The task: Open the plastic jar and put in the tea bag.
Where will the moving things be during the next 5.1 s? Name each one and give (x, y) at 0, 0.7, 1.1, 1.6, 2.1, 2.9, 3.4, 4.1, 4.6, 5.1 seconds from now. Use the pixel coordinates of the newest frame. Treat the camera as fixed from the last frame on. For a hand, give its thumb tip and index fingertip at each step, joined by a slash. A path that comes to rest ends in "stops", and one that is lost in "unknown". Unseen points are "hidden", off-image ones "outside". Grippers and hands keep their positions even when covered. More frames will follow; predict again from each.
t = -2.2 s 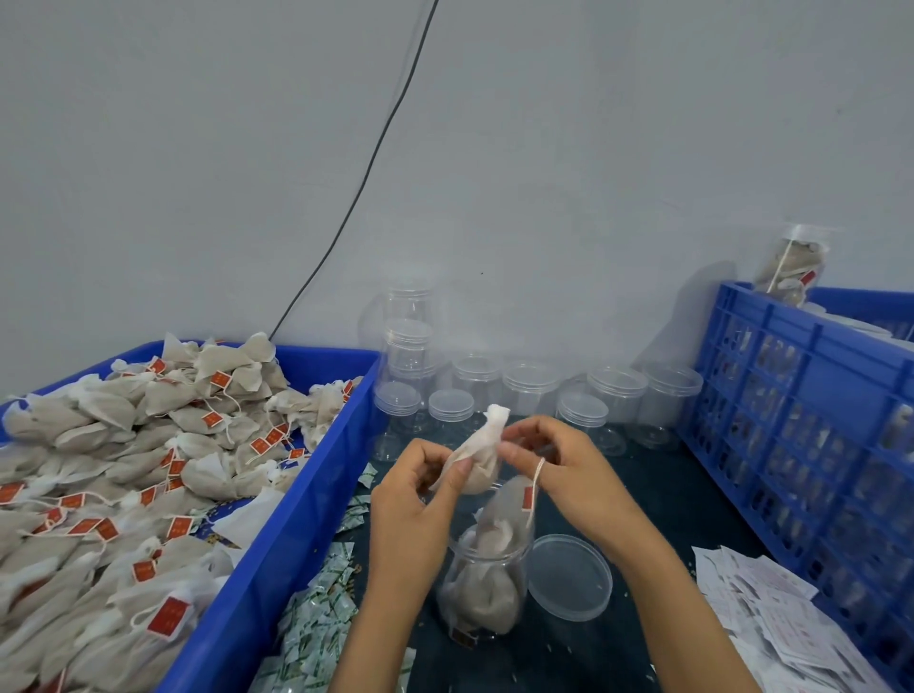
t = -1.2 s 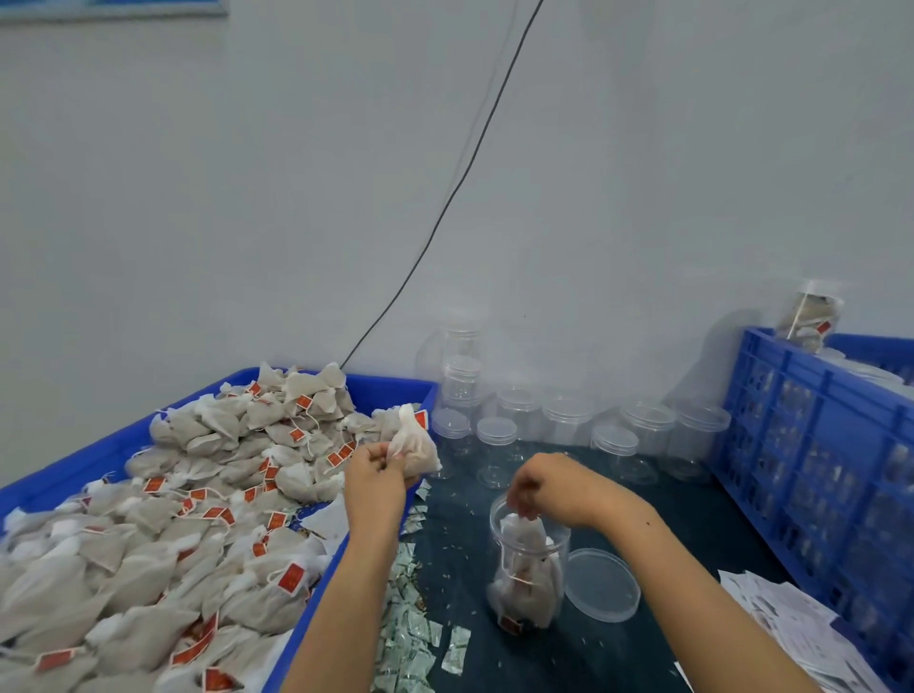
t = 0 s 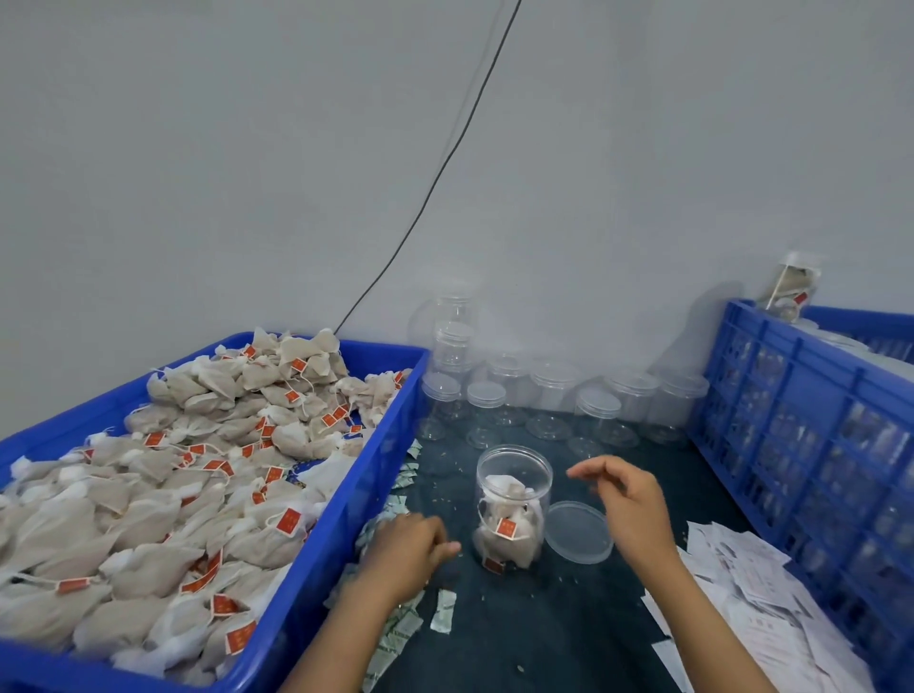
small green-white sachet: hidden (490, 449) (513, 487) (513, 487) (511, 487) (511, 488) (510, 489) (511, 487) hidden hidden
white printed paper slip: hidden (641, 528) (638, 529) (599, 426) (544, 439) (646, 538) (644, 538) (556, 444) (498, 500) (507, 496)
left hand: (464, 548)/(448, 540) (483, 431)/(489, 457) (511, 450)/(514, 443) (553, 547)/(491, 460) (549, 539)/(488, 461) (546, 547)/(492, 467) (548, 545)/(491, 467) (546, 552)/(491, 464) stops
right hand: (604, 481)/(571, 475) (636, 528)/(637, 519) (638, 511)/(646, 527) (613, 423)/(616, 432) (557, 433)/(556, 430) (667, 529)/(669, 537) (625, 544)/(632, 522) (564, 449)/(577, 450) (519, 486)/(500, 490) (566, 503)/(583, 450)

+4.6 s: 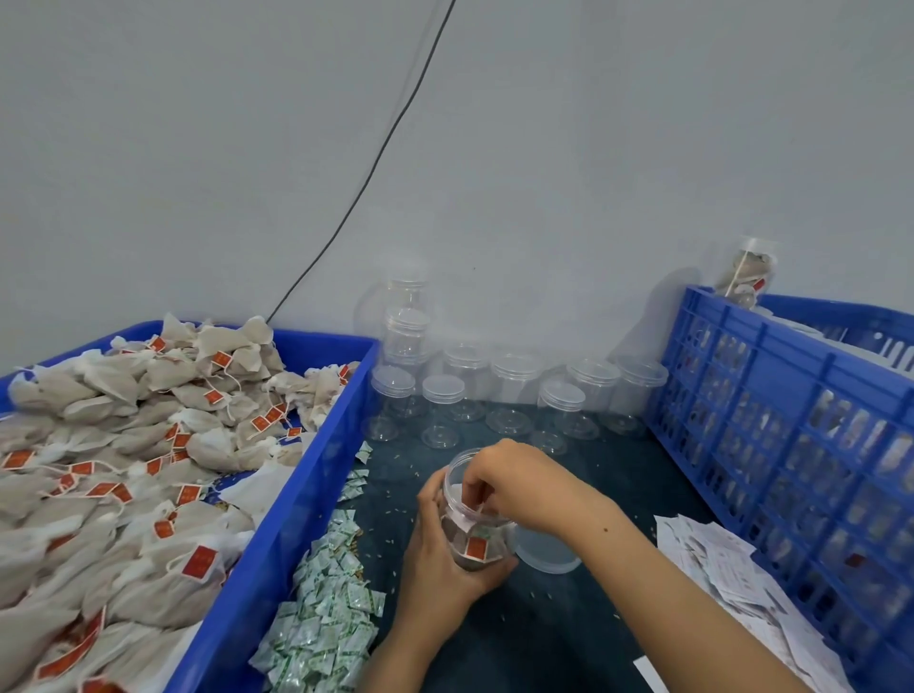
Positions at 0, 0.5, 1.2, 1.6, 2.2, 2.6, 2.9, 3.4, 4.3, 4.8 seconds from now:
clear plastic jar: (473, 520) (482, 507) (482, 506) (483, 515) (470, 483) (496, 501) (468, 486) (477, 488) (459, 475) (485, 449)
clear round lid: (547, 550) (547, 550) (544, 501) (506, 473) (518, 442) (525, 450) (522, 450) (513, 446) (512, 434) (505, 394)
white printed paper slip: (463, 512) (474, 509) (474, 509) (473, 508) (486, 474) (510, 503) (504, 494) (495, 481) (497, 452) (499, 436)
left hand: (520, 564)/(457, 467) (521, 571)/(456, 466) (514, 562)/(453, 486) (520, 565)/(460, 475) (473, 496)/(454, 464) (456, 481)/(521, 511) (489, 501)/(451, 466) (442, 484)/(471, 477) (461, 472)/(420, 458) (441, 446)/(480, 442)
right hand: (486, 495)/(464, 500) (536, 508)/(552, 448) (530, 546)/(529, 436) (485, 506)/(484, 429) (482, 449)/(490, 393) (500, 471)/(475, 420) (494, 422)/(485, 397) (502, 440)/(492, 394) (491, 442)/(491, 416) (505, 466)/(533, 416)

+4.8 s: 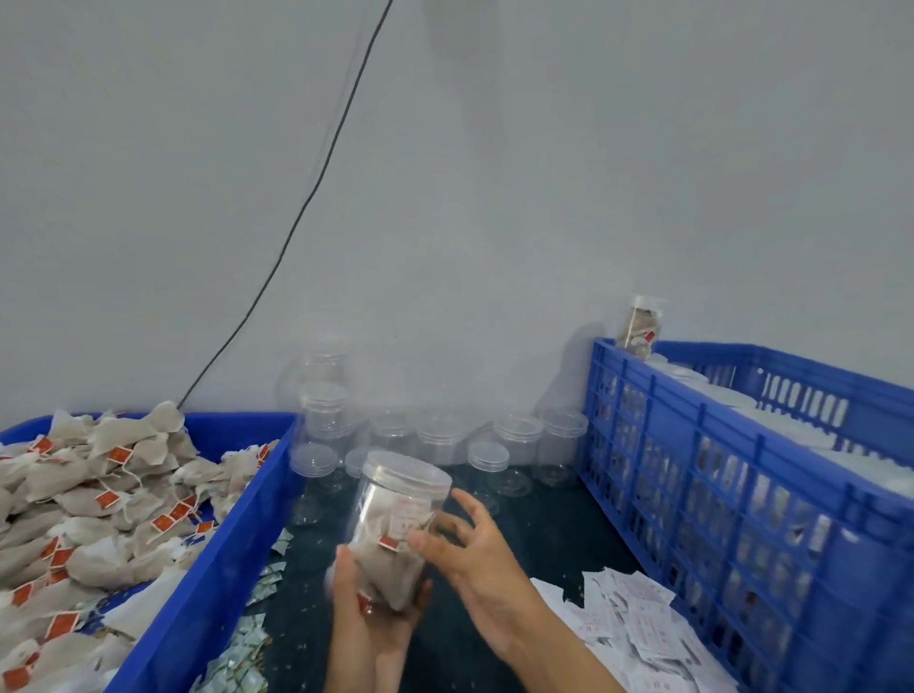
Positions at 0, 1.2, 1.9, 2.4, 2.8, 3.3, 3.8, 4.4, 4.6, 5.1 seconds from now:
clear plastic jar: (393, 532) (701, 314) (681, 336) stops
clear round lid: (407, 473) (711, 275) (691, 298) stops
clear plastic jar: (440, 443) (440, 443) (440, 443) (440, 443) (440, 443) (440, 443) (440, 443) (444, 443) (447, 424) (438, 513)
clear round lid: (440, 427) (440, 427) (440, 427) (440, 427) (440, 427) (440, 427) (440, 427) (445, 415) (452, 395) (448, 471)
left hand: (346, 535)/(389, 523) (657, 346)/(662, 314) (658, 366)/(649, 329) (628, 366)/(618, 344) (514, 414)/(519, 401) (431, 481)/(433, 469) (446, 462)/(414, 448) (442, 470)/(419, 418) (460, 459)/(419, 397) (481, 565)/(411, 479)
right hand: (396, 557)/(444, 488) (675, 315)/(715, 294) (661, 331)/(700, 318) (686, 322)/(729, 321) (672, 327)/(663, 323) (511, 441)/(510, 437) (474, 419)/(471, 408) (427, 431)/(457, 393) (431, 412)/(465, 373) (410, 478)/(451, 437)

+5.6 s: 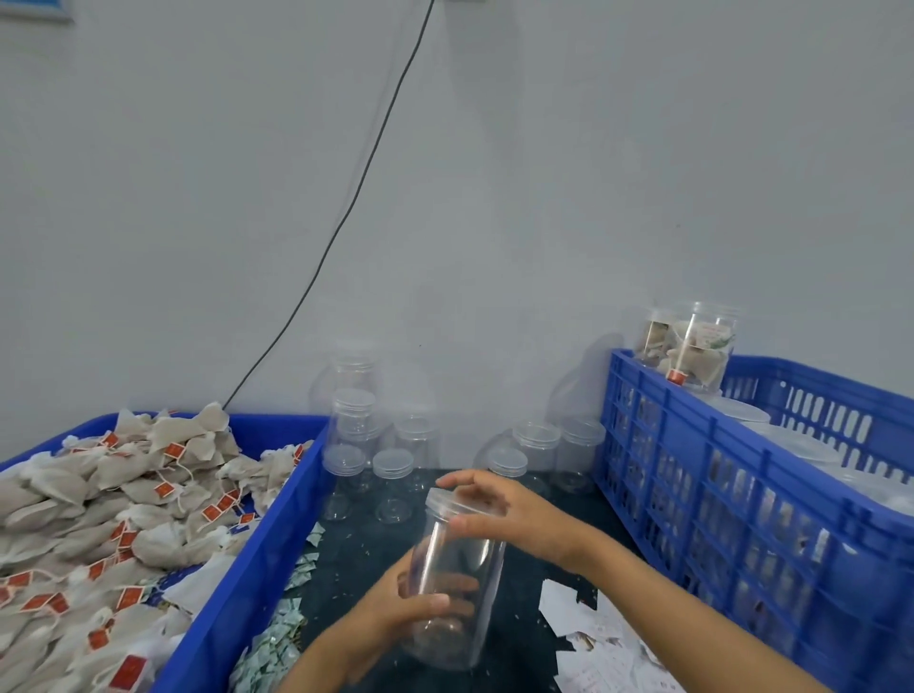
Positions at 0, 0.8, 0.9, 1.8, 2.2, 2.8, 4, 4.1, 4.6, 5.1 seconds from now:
clear plastic jar: (456, 583) (427, 588) (413, 582) stops
clear round lid: (466, 507) (499, 484) (505, 508) (484, 591) stops
bunch of tea bags with red tags: hidden hidden hidden hidden hidden hidden (107, 622) (108, 608) (109, 613) (136, 659)
left hand: (460, 612)/(460, 541) (431, 606)/(443, 570) (431, 613)/(415, 556) (439, 637)/(382, 553) (397, 522)/(358, 494) (83, 614)/(113, 599) (75, 602)/(59, 602) (75, 583)/(60, 588) (80, 582)/(60, 595) (38, 605)/(18, 590)
right hand: (444, 521)/(435, 483) (484, 473)/(478, 464) (502, 479)/(486, 491) (510, 582)/(531, 560) (463, 481)/(446, 456) (241, 551)/(199, 544) (97, 570)/(110, 569) (91, 597)/(113, 570) (126, 594)/(142, 572) outside/(107, 677)

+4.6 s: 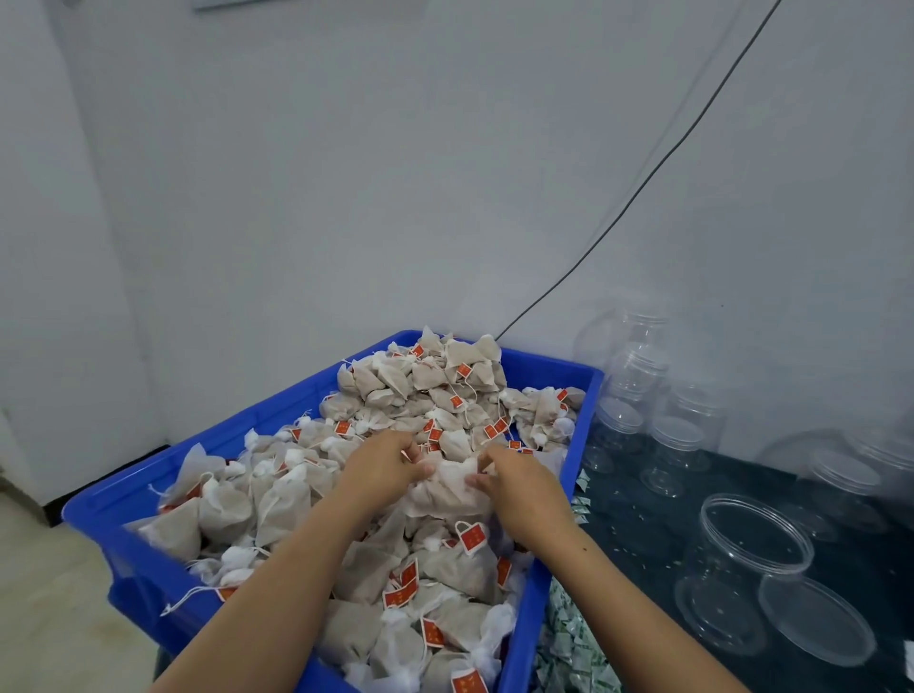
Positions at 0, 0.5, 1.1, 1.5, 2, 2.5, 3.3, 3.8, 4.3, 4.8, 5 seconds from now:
bunch of tea bags with red tags: (448, 492) (475, 538) (482, 504) (484, 515) (480, 511) (484, 512) (477, 517) (515, 483) (660, 433) (860, 479) (898, 507)
tea bag with red tag: hidden hidden hidden hidden hidden hidden hidden hidden (477, 497) (759, 478) (773, 501)
tea bag with red tag: hidden hidden hidden hidden hidden hidden hidden hidden (661, 474) (861, 520) (913, 557)
left hand: (434, 461)/(423, 466) (404, 468)/(390, 451) (429, 524)/(460, 521) (451, 502)/(446, 499) (467, 511)/(460, 481) (438, 538)/(440, 517) (453, 478)/(460, 512) (450, 572)/(465, 560) (482, 464)/(476, 474) (731, 437)/(713, 461) (742, 460)/(722, 499)
right hand: (467, 483)/(474, 468) (441, 555)/(459, 544) (482, 464)/(490, 485) (465, 488)/(478, 467) (488, 473)/(493, 488) (499, 470)/(494, 480) (466, 485)/(459, 478) (524, 441)/(521, 438) (663, 378)/(664, 374) (874, 430)/(879, 429) (911, 456)/(904, 454)

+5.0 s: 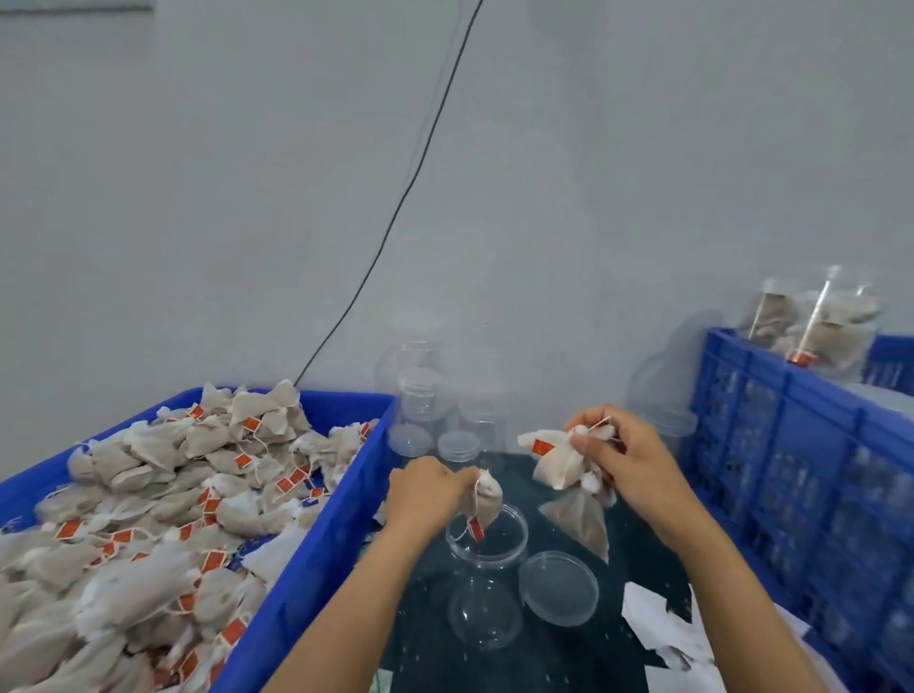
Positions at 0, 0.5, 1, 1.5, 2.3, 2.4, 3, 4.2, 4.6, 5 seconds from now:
bunch of tea bags with red tags: (574, 479) (558, 500) (546, 517) (573, 505) (536, 535) (544, 535) (566, 511) (548, 462) (548, 468) (562, 462)
tea bag with red tag: (484, 500) (494, 599) stops
tea bag with red tag: hidden (521, 461) (502, 471) (479, 530) (473, 578) stops
tea bag with red tag: hidden (546, 487) (531, 496) (550, 487) (500, 505) (483, 512) (477, 545) (477, 589) stops
tea bag with red tag: (578, 520) (566, 542) (557, 551) (578, 540) (533, 566) (543, 563) (570, 540) (527, 508) (472, 519) (490, 537)
left hand: (475, 465)/(458, 507) (484, 449)/(499, 439) (540, 463)/(533, 469) (496, 499)/(484, 501) (521, 500)/(516, 490) (502, 488)/(492, 484) (489, 536)/(484, 527) (547, 481)/(529, 474) (485, 487)/(478, 492) (488, 500)/(509, 496)
right hand: (571, 435)/(566, 435) (552, 455)/(545, 456) (542, 458)/(527, 457) (569, 444)/(559, 457) (513, 483)/(514, 475) (524, 472)/(523, 471) (554, 450)/(551, 453) (550, 432)/(552, 434) (558, 443)/(551, 439) (578, 438)/(569, 433)

